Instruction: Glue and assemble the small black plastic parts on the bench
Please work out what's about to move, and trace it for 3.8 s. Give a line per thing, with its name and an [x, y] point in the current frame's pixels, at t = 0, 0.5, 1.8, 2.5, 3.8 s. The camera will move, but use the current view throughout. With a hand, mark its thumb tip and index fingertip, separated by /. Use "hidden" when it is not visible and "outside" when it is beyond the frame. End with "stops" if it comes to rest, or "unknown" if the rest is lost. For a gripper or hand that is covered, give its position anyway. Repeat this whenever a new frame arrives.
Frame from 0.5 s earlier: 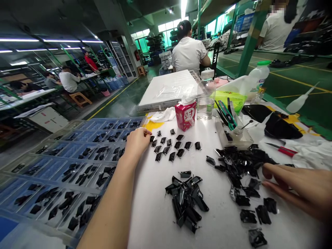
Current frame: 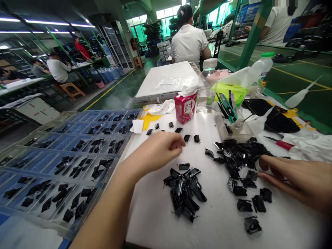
small black plastic part: [184, 166] [190, 157] [233, 160] [242, 173] [242, 174]
white glue squeeze bottle: [257, 124] [257, 124] [273, 124] outside outside
left hand: [178, 149]/[184, 150] [190, 158]/[190, 164] [236, 154]/[232, 158] [252, 185]/[251, 175] [253, 184]/[251, 177]

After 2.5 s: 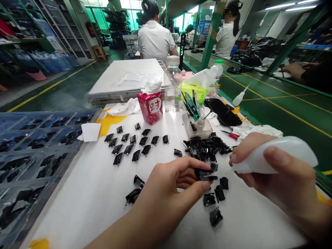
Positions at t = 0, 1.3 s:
right hand: [260, 149]/[236, 164] [252, 151]/[233, 169]

